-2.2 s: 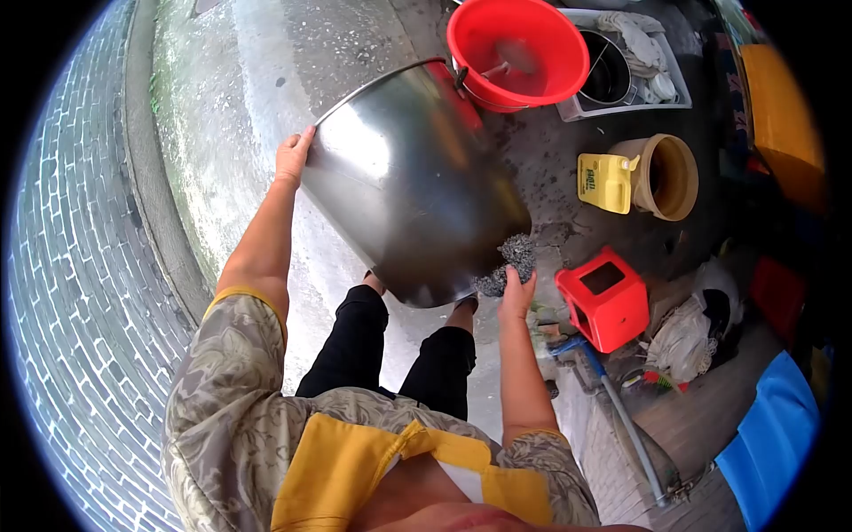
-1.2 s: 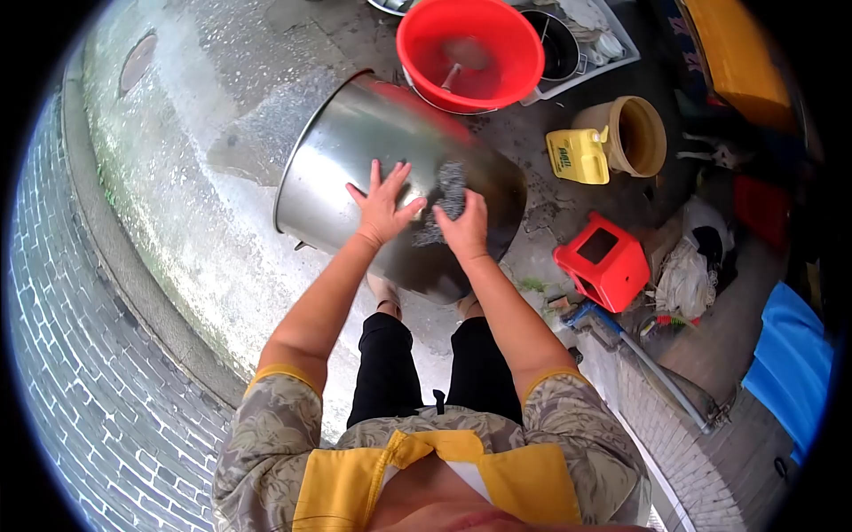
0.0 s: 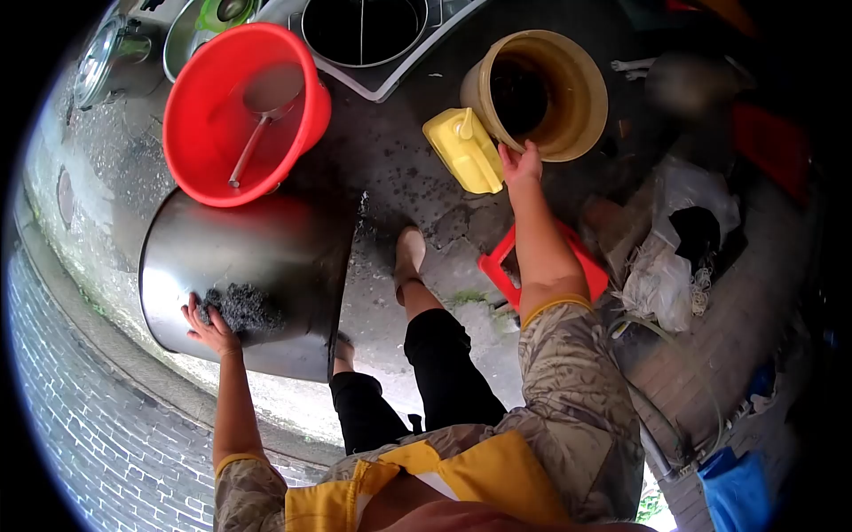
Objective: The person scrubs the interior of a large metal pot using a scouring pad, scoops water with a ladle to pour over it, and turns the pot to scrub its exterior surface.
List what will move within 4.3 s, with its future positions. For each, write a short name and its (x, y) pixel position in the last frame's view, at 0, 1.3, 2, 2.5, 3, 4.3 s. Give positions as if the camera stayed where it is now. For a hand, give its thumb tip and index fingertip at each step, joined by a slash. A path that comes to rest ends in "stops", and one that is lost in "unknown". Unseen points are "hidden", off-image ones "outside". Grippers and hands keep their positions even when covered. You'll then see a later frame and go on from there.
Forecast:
large steel pot: (250, 279) (255, 278) (234, 292) (237, 307) (241, 304) (217, 316)
steel wool scouring pad: (240, 307) (241, 313) (246, 316) (249, 360) (250, 360) (260, 281)
red plastic bucket: (245, 114) (245, 114) (245, 114) (262, 137) (371, 162) (407, 162)
steel ladle: (266, 109) (266, 109) (266, 109) (266, 109) (266, 109) (386, 247)
yellow detergent jug: (465, 149) (462, 148) (526, 170) stops
tan plastic bucket: (537, 96) (551, 76) stops
left hand: (209, 306)/(193, 295) (209, 309)/(192, 297) (216, 317)/(204, 309) (223, 359)/(215, 352) (223, 358)/(214, 350) (262, 293)/(237, 275)
right hand: (530, 138)/(519, 140) (481, 174)/(486, 154) (320, 151)/(344, 132) (316, 154)/(323, 140) (452, 111)/(457, 104) (437, 333)/(443, 318)

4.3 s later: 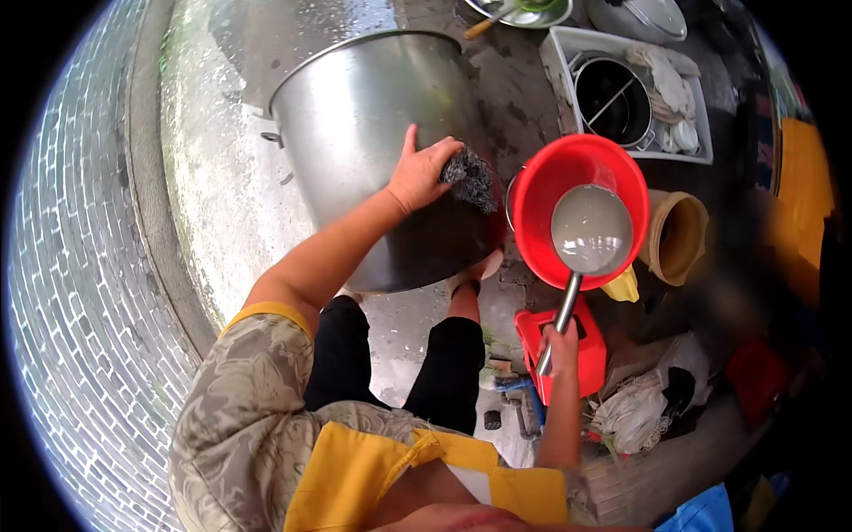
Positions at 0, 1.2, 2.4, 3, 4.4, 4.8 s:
large steel pot: (386, 160) (330, 184) (375, 186) (414, 177) (455, 162) (448, 157)
steel wool scouring pad: (470, 178) (408, 227) (452, 218) (468, 209) (448, 210) (449, 210)
steel ladle: (586, 246) (490, 176) (593, 237) (564, 208) stops
left hand: (452, 187)/(460, 155) (389, 229)/(375, 217) (431, 218)/(412, 198) (442, 207)/(422, 184) (436, 209)/(413, 188) (429, 208)/(417, 190)
right hand: (546, 327)/(554, 320) (438, 342)/(453, 319) (554, 301)/(554, 299) (506, 337)/(511, 327) (635, 303)/(639, 298) (612, 299)/(613, 304)

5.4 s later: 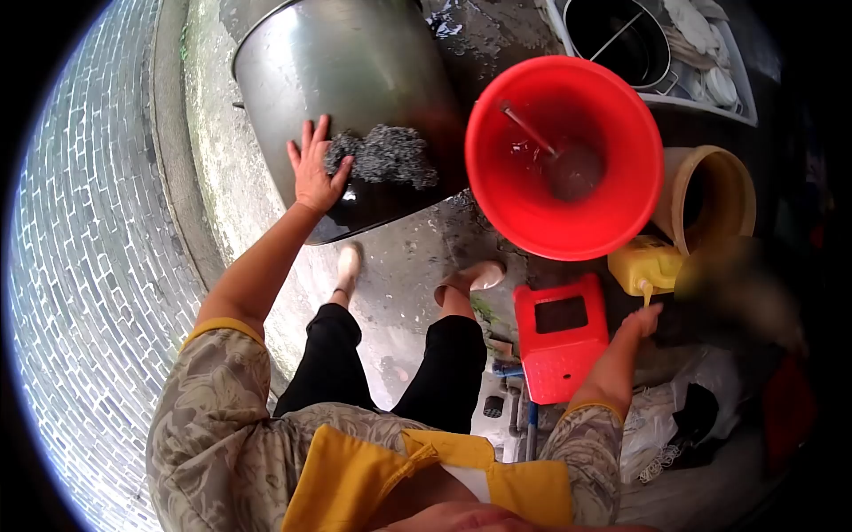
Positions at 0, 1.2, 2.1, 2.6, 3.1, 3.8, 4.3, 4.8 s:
large steel pot: (349, 113) (256, 135) (297, 115) (290, 110) (290, 127) stops
steel wool scouring pad: (382, 156) (320, 208) (312, 135) (324, 150) (317, 211) (345, 206) (364, 203) (287, 123)
left hand: (350, 156)/(334, 142) (261, 164)/(271, 140) (286, 141)/(286, 104) (270, 43)/(264, 13) (256, 45)/(257, 54) (263, 38)/(262, 44) (248, 49)/(252, 54) (260, 38)/(261, 43)
right hand: (657, 306)/(645, 304) (317, 204)/(326, 184) (310, 141)/(319, 144) (310, 156)/(323, 168) (310, 201)/(315, 212) (296, 133)/(304, 138) (357, 200)/(374, 209) (272, 130)/(283, 132)

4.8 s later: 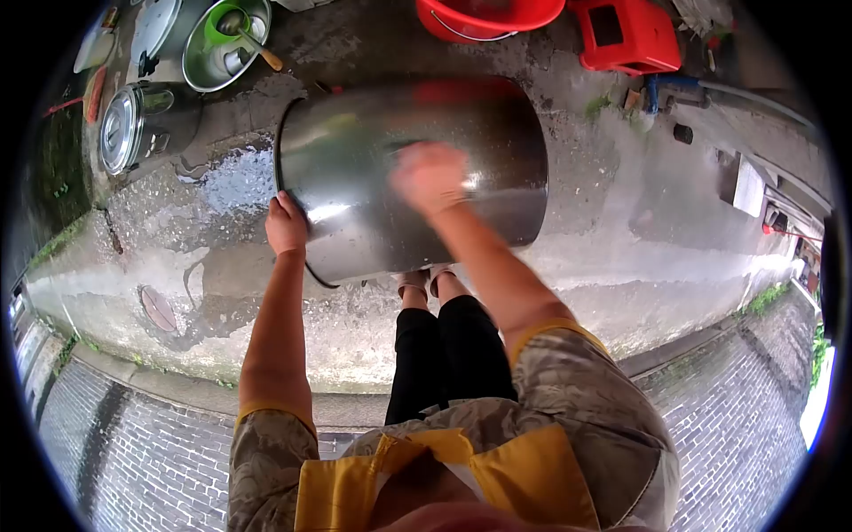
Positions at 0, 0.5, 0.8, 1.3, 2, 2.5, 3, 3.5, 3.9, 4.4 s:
large steel pot: (410, 180) (412, 164) (404, 162) (404, 163) (408, 160) (404, 157) (392, 176) (369, 173) (382, 184) (390, 186)
steel wool scouring pad: (410, 150) (396, 179) (522, 154) (561, 176) (439, 185) (337, 202) (355, 105) (289, 231) (283, 127) (498, 129)
left hand: (282, 191)/(285, 203) (273, 155)/(273, 169) (270, 148)/(269, 162) (274, 149)/(274, 155) (276, 142)/(277, 151) (269, 155)/(287, 160) (293, 200)/(300, 194) (267, 208)/(307, 200) (317, 249)/(319, 250) (304, 211)/(309, 209)
right hand: (410, 170)/(416, 162) (408, 188)/(414, 185) (515, 160)/(526, 156) (544, 169)/(548, 180) (377, 193)/(383, 195) (294, 180)/(299, 177) (359, 113)/(369, 99) (283, 222)/(288, 214) (281, 132)/(291, 125) (492, 134)/(504, 134)

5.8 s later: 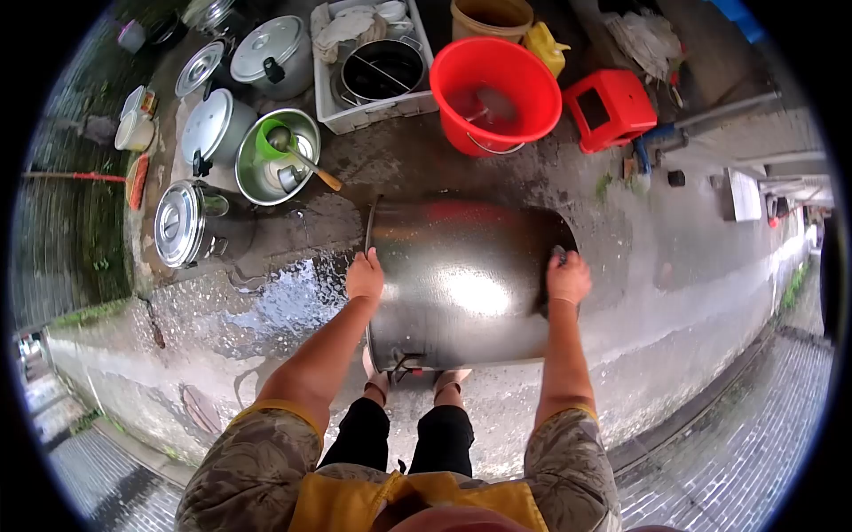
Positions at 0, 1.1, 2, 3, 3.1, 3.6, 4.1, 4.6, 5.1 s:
large steel pot: (466, 283) (469, 288) (465, 288) (471, 288) (469, 288) (461, 277) (460, 277) (449, 296) (456, 280)
steel wool scouring pad: (558, 255) (503, 305) (564, 280) (442, 265) (533, 238) (375, 241) (372, 210) (431, 231) (498, 256)
left hand: (373, 248)/(367, 262) (362, 254)/(355, 261) (366, 234)/(358, 242) (362, 254)/(369, 260) (362, 257)/(367, 261) (372, 218)/(383, 226) (384, 332)/(384, 349) (370, 310)/(374, 326) (353, 250)/(354, 267)
right hand: (555, 258)/(562, 262) (525, 300)/(528, 304) (546, 289)/(548, 293) (449, 275)/(453, 268) (527, 246)/(532, 248) (378, 261)/(383, 251) (374, 214)/(380, 203) (403, 265)/(408, 261) (504, 259)/(512, 261)

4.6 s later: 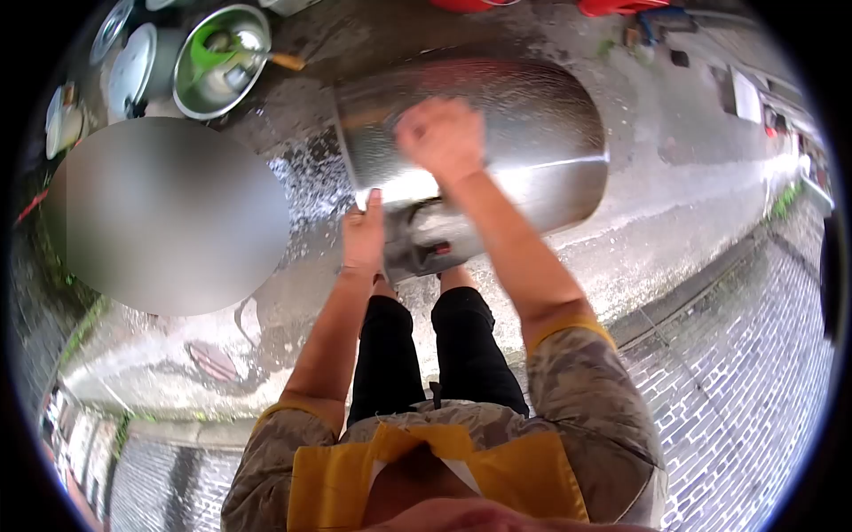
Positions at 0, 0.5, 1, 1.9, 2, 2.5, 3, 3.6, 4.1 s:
large steel pot: (473, 160) (475, 140) (472, 138) (469, 139) (465, 143) (467, 142) (470, 143) (468, 119) (459, 96)
steel wool scouring pad: (440, 83) (529, 110) (537, 145) (593, 152) (584, 79) (474, 121) (446, 99) (415, 78) (545, 182)
left hand: (375, 192)/(382, 211) (340, 122)/(344, 143) (326, 129)/(330, 149) (332, 138)/(332, 157) (321, 138)/(323, 158) (329, 134)/(324, 152) (332, 135)/(330, 155) (340, 131)/(338, 150) (360, 104)/(354, 120)
right hand: (413, 127)/(418, 121) (537, 113)/(544, 116) (542, 138)/(552, 137) (590, 148)/(596, 147) (583, 82)/(587, 84) (524, 108)/(523, 107) (492, 84)/(481, 82) (430, 80)/(426, 64) (573, 131)/(584, 131)

